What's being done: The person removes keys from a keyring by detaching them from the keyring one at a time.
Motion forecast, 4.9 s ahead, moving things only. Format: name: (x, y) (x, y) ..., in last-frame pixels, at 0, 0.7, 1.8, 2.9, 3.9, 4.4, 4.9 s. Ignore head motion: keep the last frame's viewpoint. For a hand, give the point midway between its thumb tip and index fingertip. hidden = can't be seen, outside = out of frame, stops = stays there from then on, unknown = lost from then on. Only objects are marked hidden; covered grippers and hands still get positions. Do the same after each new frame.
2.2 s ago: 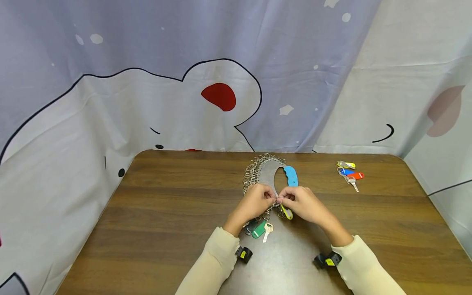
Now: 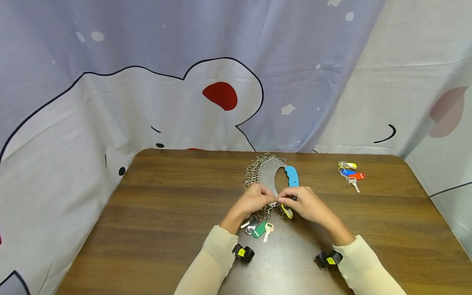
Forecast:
key with yellow tag: (287, 211) (287, 209) (285, 209) (285, 209) (291, 194) (302, 186) (330, 182)
left hand: (272, 200) (271, 202) (274, 200) (274, 202) (271, 215) (270, 218) (272, 211)
right hand: (274, 199) (276, 196) (276, 196) (277, 194) (286, 185) (300, 177) unknown

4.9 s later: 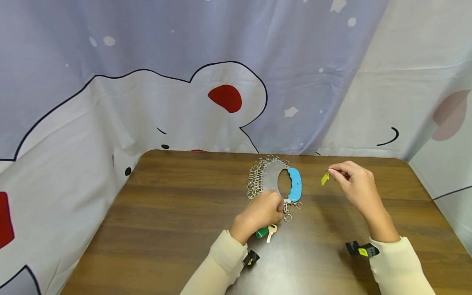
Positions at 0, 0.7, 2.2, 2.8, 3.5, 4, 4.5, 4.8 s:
key with yellow tag: (332, 183) (372, 177) hidden (358, 191) stops
key with green tag: (265, 233) (265, 233) (265, 233) (265, 233) (265, 231) (272, 227) (276, 215) (279, 210)
left hand: (275, 211) (262, 191) (251, 213) (256, 207) (261, 211) (267, 209) (272, 203) (274, 199)

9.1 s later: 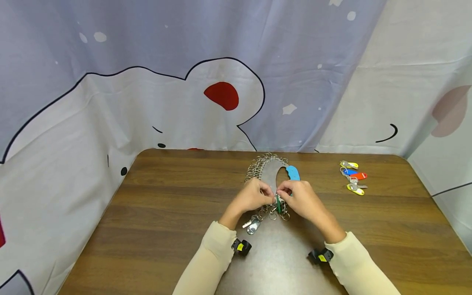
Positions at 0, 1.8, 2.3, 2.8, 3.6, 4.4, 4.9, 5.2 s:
key with green tag: (279, 205) (279, 204) (282, 196) (295, 185) (311, 178) (368, 185) (376, 196) (364, 200)
right hand: (274, 191) (273, 193) (282, 185) (295, 175) (313, 169) (366, 175) (366, 189) (352, 192)

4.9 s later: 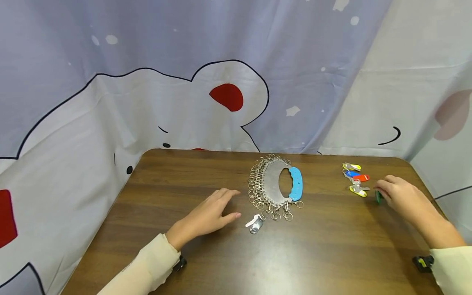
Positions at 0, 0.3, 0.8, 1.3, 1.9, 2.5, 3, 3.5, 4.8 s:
key with green tag: (378, 197) (367, 200) (365, 202) stops
key with black tag: (255, 224) (255, 224) (255, 224) (257, 224) (257, 227) (260, 228) (263, 230) (267, 227) (278, 213)
left hand: (238, 202) (237, 202) (245, 209) (254, 212) (257, 215) (259, 221) (259, 220) (262, 215) (269, 208)
right hand: (369, 190) (355, 193) (337, 196) (298, 198) (268, 212) (268, 220) (267, 219) (269, 213) (276, 199)

